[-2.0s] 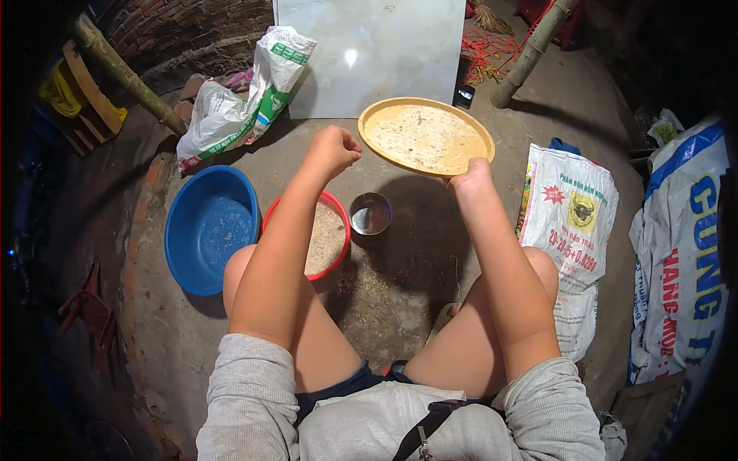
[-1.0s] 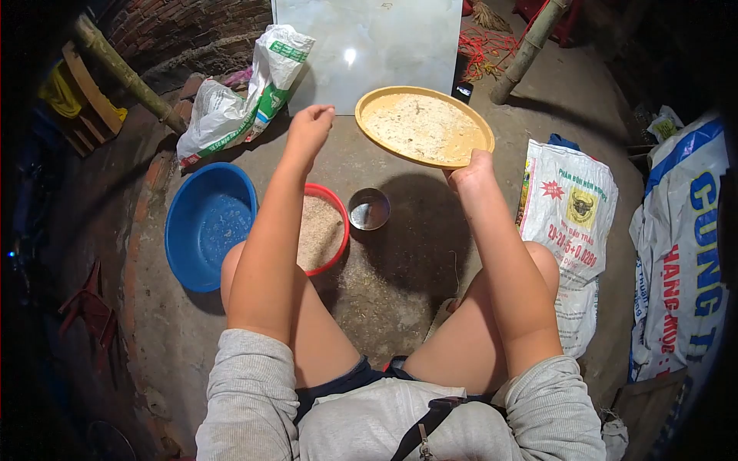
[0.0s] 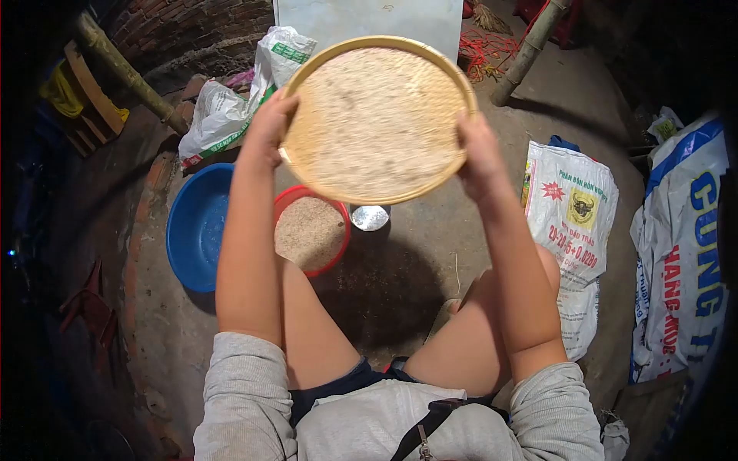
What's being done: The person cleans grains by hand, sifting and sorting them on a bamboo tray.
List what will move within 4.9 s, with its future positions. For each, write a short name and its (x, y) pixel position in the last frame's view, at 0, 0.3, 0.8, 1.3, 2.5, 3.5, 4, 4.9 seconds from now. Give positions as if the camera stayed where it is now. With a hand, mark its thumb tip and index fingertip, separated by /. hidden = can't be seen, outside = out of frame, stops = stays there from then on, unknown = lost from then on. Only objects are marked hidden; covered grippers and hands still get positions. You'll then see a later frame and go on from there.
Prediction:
round bamboo tray: (377, 120) (408, 126) (391, 127) (379, 135) (383, 136) (442, 110) (391, 132) (377, 137)
left hand: (301, 96)/(309, 88) (334, 107)/(335, 96) (325, 104)/(324, 96) (317, 110)/(303, 100) (399, 184)/(405, 178) (368, 175)/(370, 159) (315, 88)/(328, 90) (296, 124)/(301, 120)
right hand: (459, 111)/(442, 108) (481, 111)/(472, 110) (464, 129)/(465, 122) (457, 133)/(451, 130) (446, 140)/(444, 138) (492, 139)/(501, 136) (475, 119)/(467, 114) (448, 124)/(442, 128)

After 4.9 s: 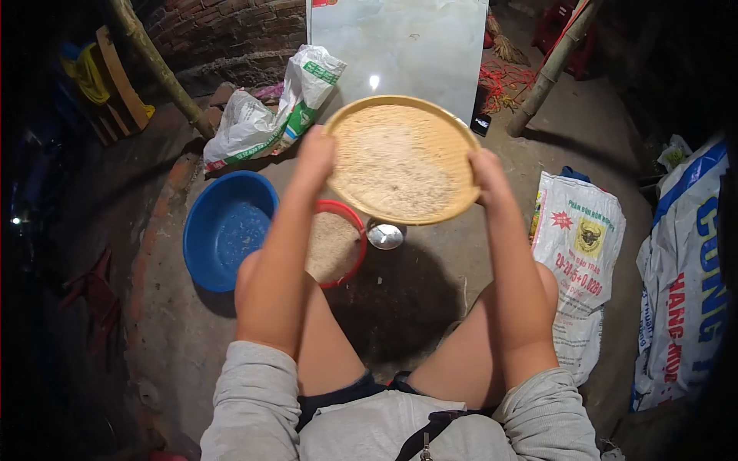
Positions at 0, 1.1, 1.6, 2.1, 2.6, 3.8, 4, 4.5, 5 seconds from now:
round bamboo tray: (401, 159) (419, 157) (420, 154) (399, 160) (412, 158) (426, 159) (400, 164) (421, 163) (405, 163)
left hand: (329, 140)/(333, 137) (348, 134)/(350, 133) (350, 131)/(354, 127) (336, 133)/(344, 130) (342, 135)/(346, 129) (358, 137)/(361, 130) (338, 140)/(348, 135) (353, 138)/(356, 130) (336, 136)/(341, 131)
right hand: (466, 151)/(460, 155) (492, 144)/(480, 146) (482, 147)/(468, 147) (472, 153)/(462, 154) (483, 149)/(472, 151) (483, 155)/(473, 156) (481, 162)/(475, 161) (488, 156)/(481, 155) (476, 157)/(470, 155)

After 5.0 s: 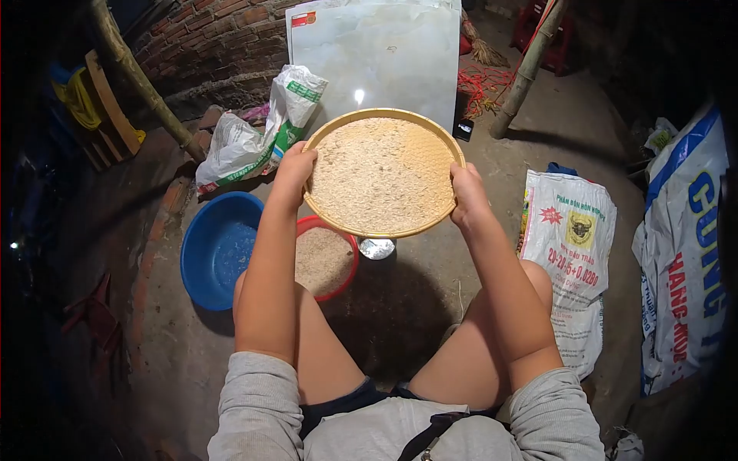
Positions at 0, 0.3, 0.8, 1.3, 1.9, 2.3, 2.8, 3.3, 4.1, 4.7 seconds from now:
round bamboo tray: (384, 173) (384, 171) (374, 173) (404, 165) (437, 144) (437, 149) (433, 149) (389, 182) (430, 297) (402, 289)
left hand: (317, 152)/(322, 148) (325, 146)/(312, 132) (387, 200)/(393, 193) (362, 187)/(365, 181) (369, 213)/(368, 210) (370, 211)/(370, 210) (331, 141)/(338, 152) (328, 161)/(333, 165) (388, 291)/(385, 290) (372, 280)/(358, 270)
right hand: (452, 161)/(447, 160) (451, 162)/(445, 160) (434, 170)/(431, 169) (450, 177)/(453, 174) (483, 164)/(489, 159) (486, 169)/(488, 165) (485, 167)/(483, 160) (448, 168)/(444, 168) (470, 289)/(475, 287) (444, 291)/(446, 281)

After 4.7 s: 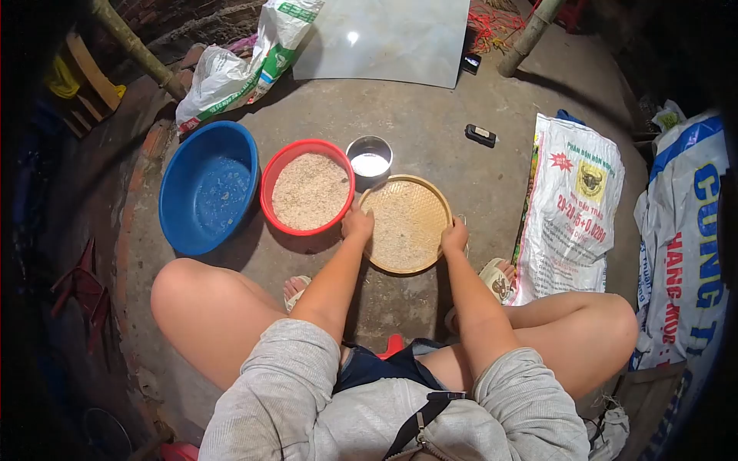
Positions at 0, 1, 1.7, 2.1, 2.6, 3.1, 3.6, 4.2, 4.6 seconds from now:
round bamboo tray: (404, 224) (392, 218) (392, 218) (392, 218) (392, 218) (395, 220) (423, 216) (406, 225) (397, 223)
left hand: (371, 212)/(355, 202) (273, 192)/(275, 191) (304, 189)/(310, 188) (295, 195)/(307, 188) (323, 176)/(335, 171) (358, 218)/(353, 213) (376, 211)/(370, 215) (364, 222)/(362, 230) (356, 215)/(352, 224)
right hand: (451, 227)/(452, 217) (420, 192)/(424, 192) (313, 194)/(323, 180) (319, 183)/(309, 187) (360, 169)/(344, 175) (431, 207)/(432, 206) (474, 221)/(473, 223) (461, 220)/(460, 224) (456, 219)/(456, 224)

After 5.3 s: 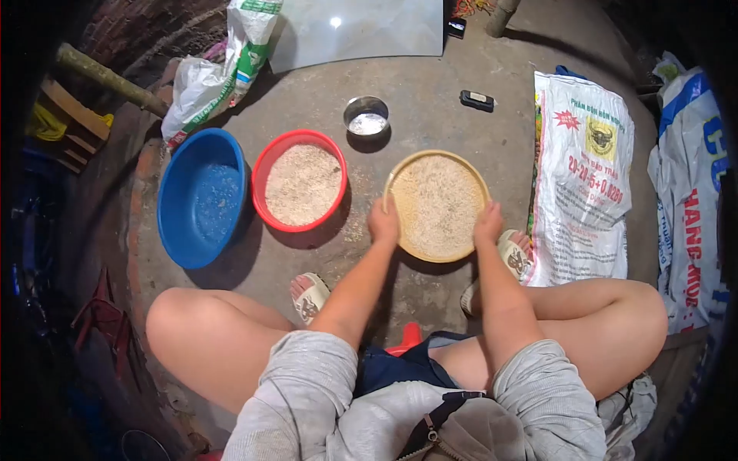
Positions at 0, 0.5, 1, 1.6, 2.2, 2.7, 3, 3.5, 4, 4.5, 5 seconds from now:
round bamboo tray: (437, 206) (413, 209) stops
left hand: (389, 197)/(386, 202) (377, 208)/(363, 199) (411, 187)/(397, 166) (432, 230)/(428, 227) (415, 158)/(408, 166) (406, 192)/(406, 190) (387, 209)/(385, 196) (377, 217)/(378, 199) (391, 221)/(384, 199) (400, 223)/(394, 199) (408, 222)/(399, 197)
right hand: (484, 202)/(484, 208) (460, 205)/(465, 205) (461, 206)/(466, 204) (461, 206)/(465, 204) (421, 168)/(414, 166) (413, 191)/(401, 190) (426, 190)/(414, 186) (389, 107)/(405, 112) (446, 192)/(456, 175) (401, 220)/(403, 199) (416, 201)/(426, 180)

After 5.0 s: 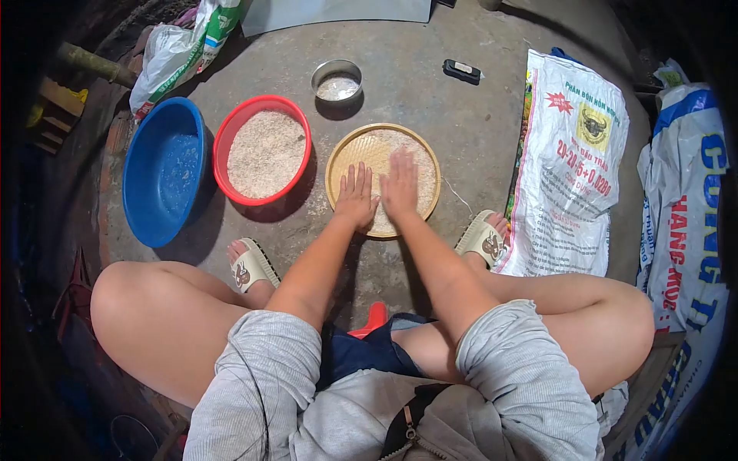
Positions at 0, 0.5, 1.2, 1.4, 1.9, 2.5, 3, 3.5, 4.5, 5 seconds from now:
left hand: (376, 197)/(368, 169) (378, 211)/(375, 179) (376, 220)/(368, 186) (381, 212)/(375, 174) (374, 193)/(377, 175) (345, 172)/(351, 176) (320, 165)/(332, 159) (322, 168)/(336, 164) (328, 166)/(342, 162) (326, 162)/(342, 156)
right hand: (386, 175)/(398, 152) (409, 167)/(422, 147) (405, 177)/(415, 157) (390, 181)/(401, 161) (380, 179)/(381, 163) (368, 185)/(368, 178) (338, 171)/(338, 162) (370, 181)/(370, 176) (356, 180)/(354, 176) (368, 185)/(368, 173)

